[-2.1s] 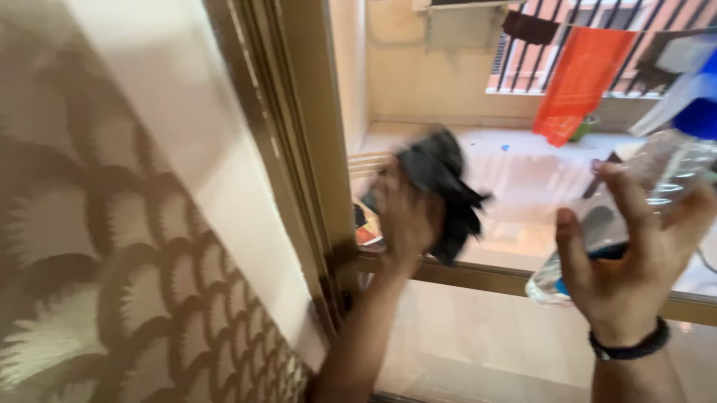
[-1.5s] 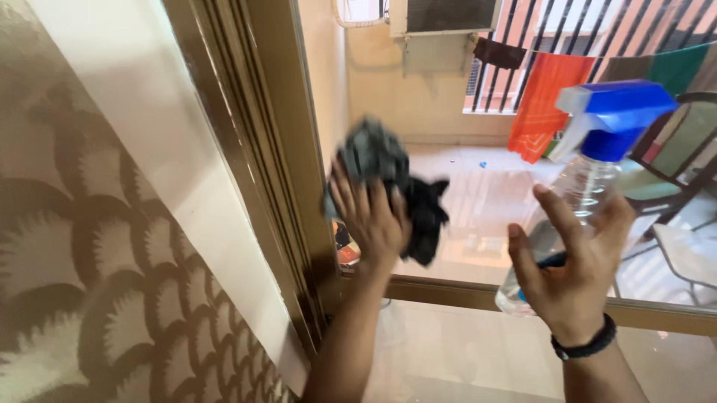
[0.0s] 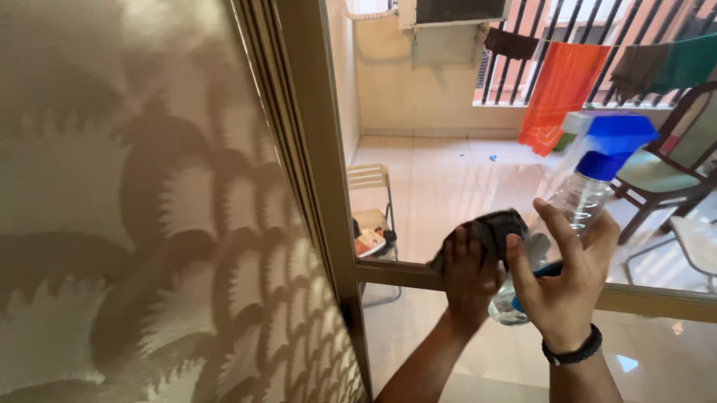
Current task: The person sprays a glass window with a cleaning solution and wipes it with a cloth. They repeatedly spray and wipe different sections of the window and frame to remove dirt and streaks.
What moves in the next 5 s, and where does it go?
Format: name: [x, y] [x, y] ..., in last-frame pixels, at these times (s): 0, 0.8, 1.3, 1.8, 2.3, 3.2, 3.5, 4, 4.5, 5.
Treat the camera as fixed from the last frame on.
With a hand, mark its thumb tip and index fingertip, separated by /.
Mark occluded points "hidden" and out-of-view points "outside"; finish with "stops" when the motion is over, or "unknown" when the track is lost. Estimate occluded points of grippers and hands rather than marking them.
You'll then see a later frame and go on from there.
dark cleaning cloth: [488, 235] [451, 213] [412, 248] [384, 247] [399, 254] [494, 264] [539, 275] [593, 285] [655, 290] outside
clear spray bottle with blue trigger head: [571, 215] [648, 256] [605, 273] [580, 270] [558, 258] [636, 272] [691, 277] outside outside outside
left hand: [501, 261]/[494, 237] [458, 220]/[438, 207] [424, 246]/[391, 237] [405, 243]/[382, 239] [424, 253]/[376, 253] [495, 264]/[493, 255] [520, 273]/[535, 270] [577, 288]/[590, 278] [639, 289]/[643, 286] [715, 300]/outside
right hand: [513, 238]/[541, 207] [584, 281]/[611, 256] [556, 292]/[572, 270] [534, 292]/[547, 271] [513, 277]/[528, 258] [584, 281]/[607, 265] [624, 283]/[657, 268] [682, 294]/[715, 278] outside outside

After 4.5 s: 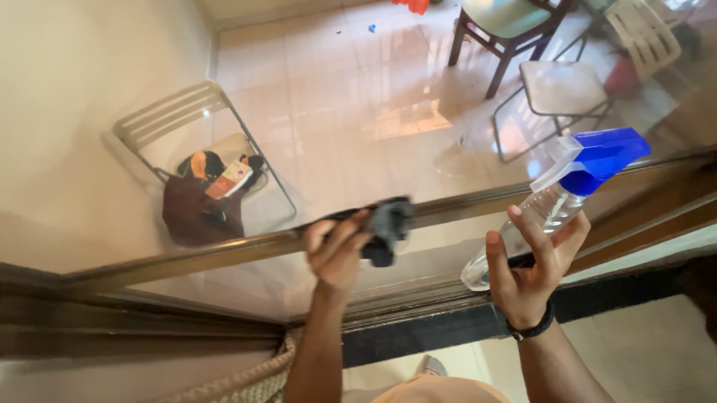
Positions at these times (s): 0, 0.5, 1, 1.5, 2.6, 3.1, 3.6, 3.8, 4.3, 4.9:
dark cleaning cloth: [381, 226] [443, 219] [468, 218] [570, 201] outside outside outside outside outside outside
clear spray bottle with blue trigger head: [549, 213] [601, 217] [609, 197] [711, 163] outside outside outside outside outside outside
left hand: [370, 228]/[367, 227] [431, 222]/[438, 215] [456, 222]/[465, 213] [553, 205]/[566, 196] outside outside outside outside outside outside
right hand: [492, 231]/[515, 212] [543, 231]/[568, 209] [551, 211]/[576, 189] [637, 184]/[669, 158] outside outside outside outside outside outside

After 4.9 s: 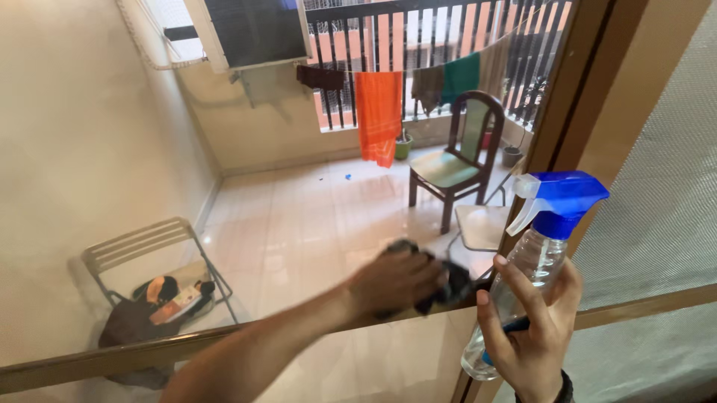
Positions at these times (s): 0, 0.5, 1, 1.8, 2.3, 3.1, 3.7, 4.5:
dark cleaning cloth: [435, 280] [397, 277] [332, 118] [278, 140] [268, 266] [240, 276] [242, 275] [235, 252]
clear spray bottle with blue trigger head: [527, 274] [454, 282] [377, 299] [281, 318] [274, 301] [267, 291] [260, 285] [90, 281]
left hand: [426, 290]/[446, 272] [375, 296]/[393, 274] [318, 117]/[325, 92] [270, 146]/[273, 121] [266, 282]/[270, 268] [237, 328]/[241, 290] [265, 340]/[238, 296] [101, 334]/[53, 315]
right hand: [481, 293]/[502, 260] [416, 300]/[432, 269] [341, 314]/[351, 287] [258, 330]/[258, 300] [250, 321]/[251, 290] [245, 312]/[292, 267] [231, 310]/[273, 265] [236, 268]/[231, 259]

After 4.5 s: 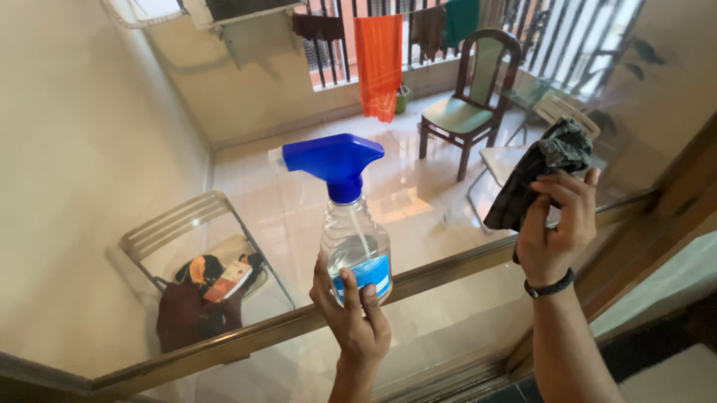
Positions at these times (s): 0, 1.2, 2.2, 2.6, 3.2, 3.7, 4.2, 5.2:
dark cleaning cloth: [540, 174] [544, 160] [445, 157] [423, 158] [410, 89] [369, 48] [413, 220] [432, 192]
clear spray bottle with blue trigger head: [352, 229] [344, 234] [305, 252] [299, 258] [267, 275] [267, 281] [308, 268] [309, 297]
left hand: [367, 286]/[346, 267] [365, 285]/[337, 268] [365, 292]/[290, 298] [358, 300]/[283, 304] [332, 305]/[250, 316] [332, 312]/[249, 327] [366, 312]/[292, 319] [375, 324]/[298, 339]
right hand: [540, 191]/[538, 181] [511, 185]/[525, 155] [421, 208]/[418, 185] [411, 212]/[391, 186] [378, 163]/[353, 131] [377, 128]/[320, 102] [419, 261]/[376, 261] [442, 233]/[418, 222]

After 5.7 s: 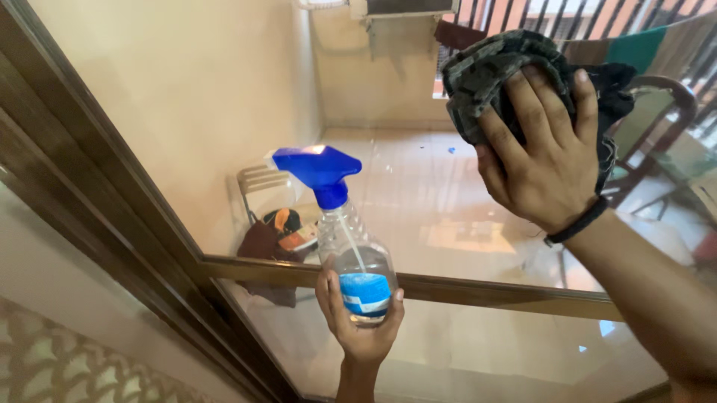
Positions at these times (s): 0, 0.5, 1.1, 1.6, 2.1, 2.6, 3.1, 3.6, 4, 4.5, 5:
dark cleaning cloth: [532, 90] [510, 53] [404, 144] [425, 157] [475, 206] [398, 219] [436, 56] [318, 55] [240, 58] [131, 18] [184, 99]
clear spray bottle with blue trigger head: [350, 241] [308, 224] [301, 220] [299, 220] [301, 238] [291, 233] [274, 215] [232, 204] [200, 202] [178, 214] [168, 218]
left hand: [396, 289]/[330, 269] [359, 285]/[287, 258] [334, 281]/[272, 245] [333, 284]/[268, 247] [337, 296]/[273, 267] [336, 291]/[268, 263] [308, 276]/[242, 242] [272, 262]/[198, 232] [244, 259]/[164, 231] [218, 270]/[148, 241] [215, 271]/[143, 247]
right hand: [490, 149]/[492, 110] [464, 121]/[467, 74] [387, 185]/[361, 161] [409, 194]/[393, 171] [446, 236]/[447, 220] [376, 244]/[375, 229] [400, 118]/[413, 68] [301, 116]/[288, 74] [232, 115]/[208, 73] [136, 71]/[100, 21] [204, 154]/[165, 124]

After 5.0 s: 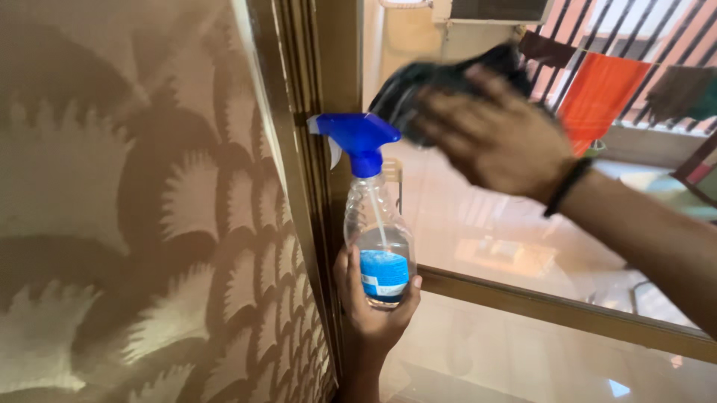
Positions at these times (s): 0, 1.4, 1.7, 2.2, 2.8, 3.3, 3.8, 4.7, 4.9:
dark cleaning cloth: [448, 92] [570, 78] [415, 207] outside [613, 233] [659, 203] outside outside outside
clear spray bottle with blue trigger head: [375, 215] [396, 237] [384, 247] [455, 258] [545, 288] [580, 264] [612, 265] outside outside
left hand: [415, 278]/[354, 243] [431, 302]/[376, 265] [429, 309]/[366, 275] [496, 328]/[437, 289] [587, 359]/[534, 317] [616, 334]/[570, 288] [641, 337]/[603, 290] outside outside
right hand: [445, 153]/[416, 117] [522, 147]/[529, 106] [404, 253]/[382, 233] [680, 150]/[669, 118] [622, 278]/[590, 256] [645, 251]/[636, 233] outside outside outside

